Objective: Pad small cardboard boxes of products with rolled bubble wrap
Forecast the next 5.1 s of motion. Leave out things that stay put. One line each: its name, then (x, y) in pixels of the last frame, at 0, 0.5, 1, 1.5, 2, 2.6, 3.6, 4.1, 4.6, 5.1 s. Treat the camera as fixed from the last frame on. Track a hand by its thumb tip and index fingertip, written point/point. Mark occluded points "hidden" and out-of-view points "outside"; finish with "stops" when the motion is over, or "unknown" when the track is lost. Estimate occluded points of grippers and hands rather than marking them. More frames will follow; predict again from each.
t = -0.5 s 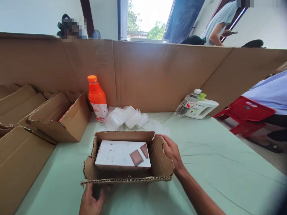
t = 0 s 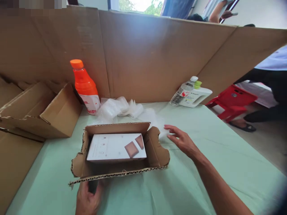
small open cardboard box holding a white product carton: (120, 152) (120, 147) (121, 135) stops
strip of clear bubble wrap: (161, 128) (161, 128) (162, 139) (150, 175) (150, 189) outside outside outside outside (117, 209)
left hand: (100, 179)/(94, 169) (102, 169)/(95, 160) (102, 157)/(97, 151) (100, 157)/(92, 148) (144, 195)/(145, 179) outside/(115, 205) outside (112, 197)/(121, 191) (111, 197)/(119, 189) outside
right hand: (168, 133)/(164, 127) (145, 163)/(143, 151) (167, 147)/(157, 135) (161, 198)/(156, 185) (159, 159)/(160, 150) (133, 177)/(127, 169) outside (127, 196)/(122, 181) outside (123, 200)/(122, 193)

